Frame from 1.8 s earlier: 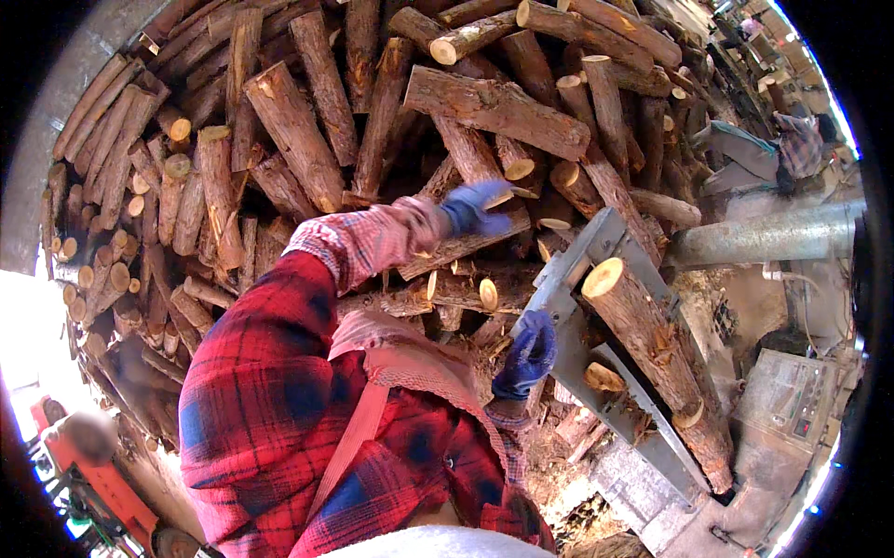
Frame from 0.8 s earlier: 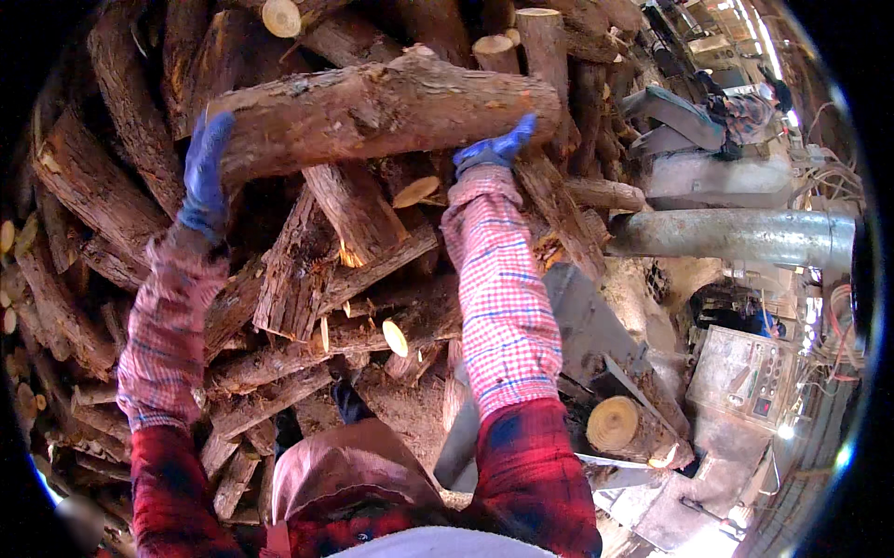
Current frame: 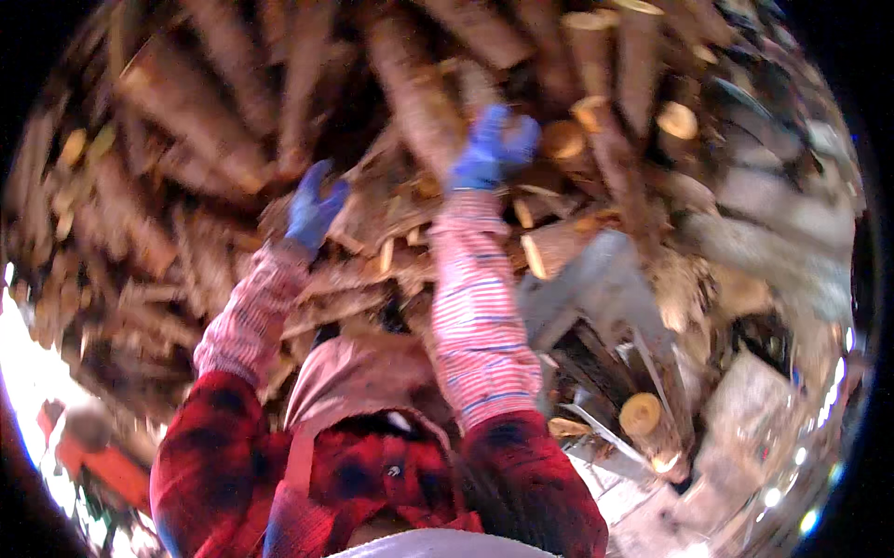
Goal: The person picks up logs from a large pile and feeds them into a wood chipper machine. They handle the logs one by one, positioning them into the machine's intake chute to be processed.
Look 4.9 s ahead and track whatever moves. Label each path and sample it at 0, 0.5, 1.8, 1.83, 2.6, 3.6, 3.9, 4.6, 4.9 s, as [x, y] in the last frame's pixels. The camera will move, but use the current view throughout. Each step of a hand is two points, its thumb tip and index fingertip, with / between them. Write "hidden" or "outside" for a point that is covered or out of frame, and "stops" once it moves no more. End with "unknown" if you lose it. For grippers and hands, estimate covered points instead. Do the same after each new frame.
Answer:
short knotty log: [370, 195] [387, 180] [682, 143] [668, 105] [689, 178] stops
log with partly stripped bark: [415, 91] [415, 91] [415, 91] [415, 91] [375, 131] [591, 347] [681, 411] [679, 443] [679, 443]
left hand: [342, 186]/[324, 166] [372, 214]/[355, 186] [725, 247]/[722, 143] [724, 233]/[716, 142] [318, 263]/[314, 251] [398, 478]/[429, 379] [619, 452]/[682, 425] [458, 392]/[464, 364] [277, 293]/[269, 280]
right hand: [494, 102]/[513, 112] [456, 191]/[428, 175] [734, 338]/[741, 287] [700, 334]/[713, 289] [358, 156]/[416, 125] [609, 413]/[628, 368] [666, 499]/[681, 478] [416, 396]/[418, 399] [376, 288]/[378, 287]

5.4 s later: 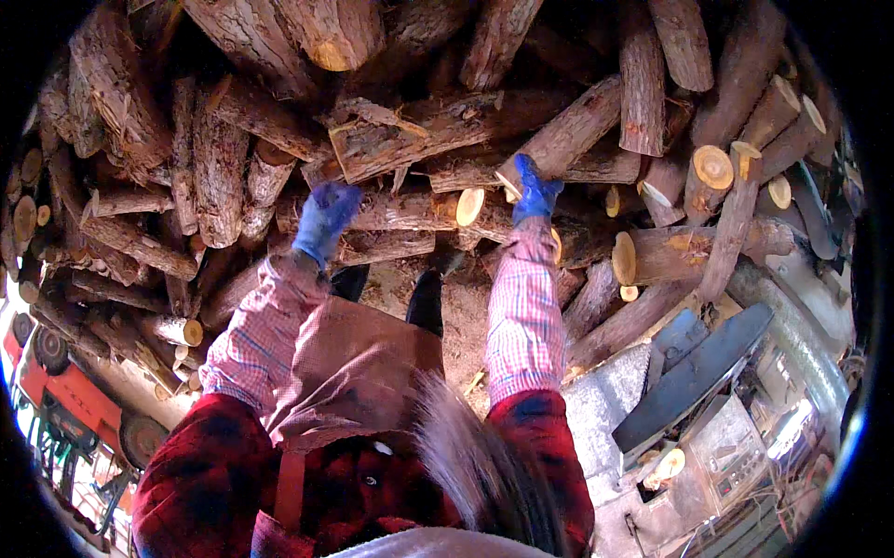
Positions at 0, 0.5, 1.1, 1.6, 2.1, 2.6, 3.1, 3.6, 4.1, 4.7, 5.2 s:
straight brown log: [566, 135] [437, 262] [706, 437] [675, 429] [671, 459] [671, 459] [671, 459] [671, 459] [671, 459] hidden hidden
thick log with loose bark strip: [447, 128] [447, 128] [447, 128] [447, 128] [447, 128] [521, 154] [516, 251] [464, 332] [716, 518] [701, 492] [687, 503]
thick reddish log: [332, 31] [332, 31] [332, 31] [332, 31] [332, 31] [332, 31] [332, 31] [332, 31] [332, 31] [332, 31] outside
left hand: [353, 194]/[352, 188] [440, 249]/[465, 266] [661, 528]/[717, 468] [686, 458]/[712, 456] [380, 175]/[339, 163] [450, 189]/[431, 145] [444, 332]/[430, 275] [354, 416]/[348, 378] [655, 518]/[726, 466] [671, 447]/[701, 433] [417, 25]/outside
right hand: [521, 158]/[555, 168] [423, 400]/[404, 366] [706, 502]/[723, 476] [588, 451]/[593, 440] [525, 260]/[505, 265] [536, 163]/[514, 138] [543, 227]/[508, 203] [494, 265]/[472, 237] [713, 484]/[738, 451] [673, 492]/[684, 493] [643, 391]/[685, 383]

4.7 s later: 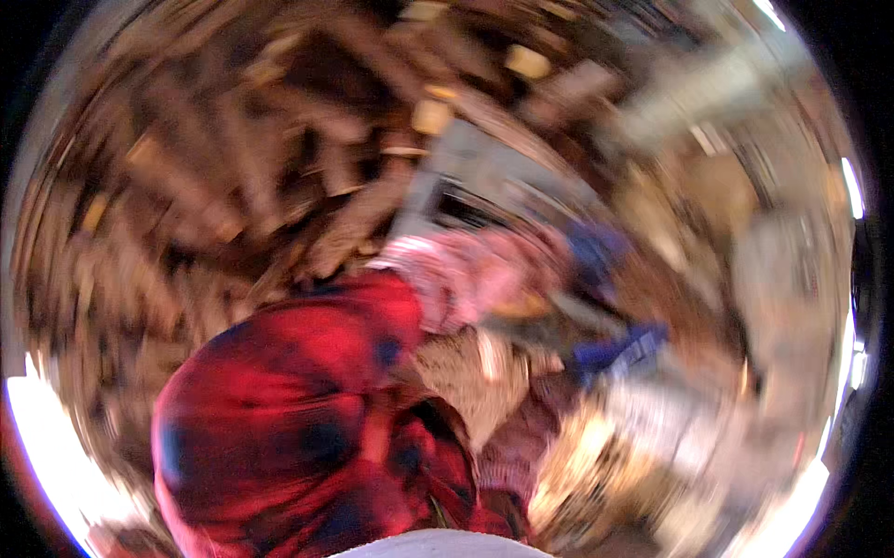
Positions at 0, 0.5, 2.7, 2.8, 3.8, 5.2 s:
thick log with loose bark strip: [670, 307] [656, 326] [656, 326] [656, 326] [656, 326] hidden
thick reddish log: [182, 188] [182, 160] [573, 98] stops
long brown log: hidden [337, 99] [337, 99] [337, 99] [328, 132] [708, 357]
left hand: [606, 308]/[624, 272] [258, 186]/[242, 180] [307, 229]/[297, 222] [298, 221]/[289, 216] [332, 129]/[340, 130] [357, 201]/[348, 180]
right hand: [633, 334]/[656, 327] [424, 253]/[450, 225] [394, 246]/[404, 224] [403, 249]/[413, 222] [409, 268]/[429, 230] [703, 297]/[719, 305]

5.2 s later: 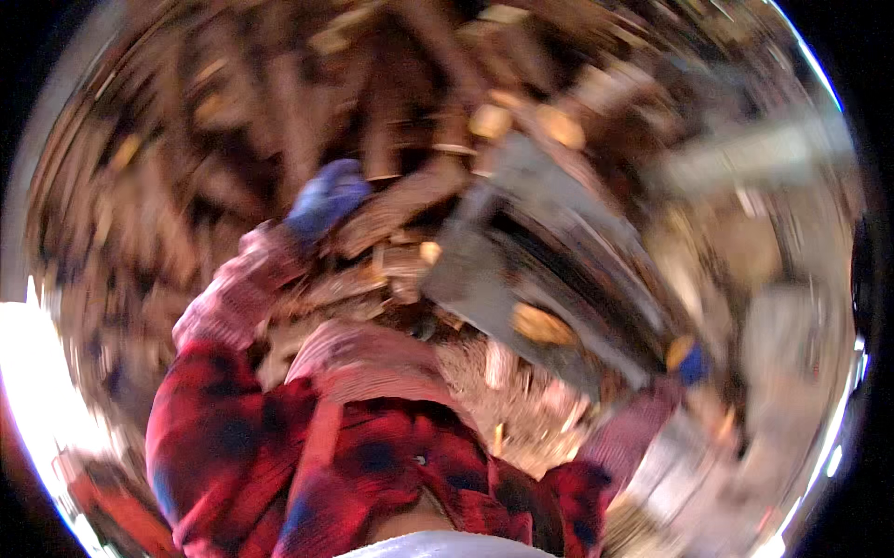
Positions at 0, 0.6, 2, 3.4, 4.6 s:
long brown log: [701, 391] hidden [716, 463] hidden hidden
slender tapered log: [381, 126] [297, 130] [438, 464] [698, 460] [698, 460]
slender brown log: [293, 119] [293, 119] [427, 415] [664, 318] [665, 316]
left hand: [356, 192]/[352, 171] [248, 174]/[257, 173] [400, 425]/[401, 421] [604, 416]/[656, 356] [332, 384]/[328, 380]
right hand: [706, 326]/[722, 337] [299, 185]/[330, 157] [455, 443]/[458, 432] [643, 399]/[674, 388] [480, 420]/[481, 418]

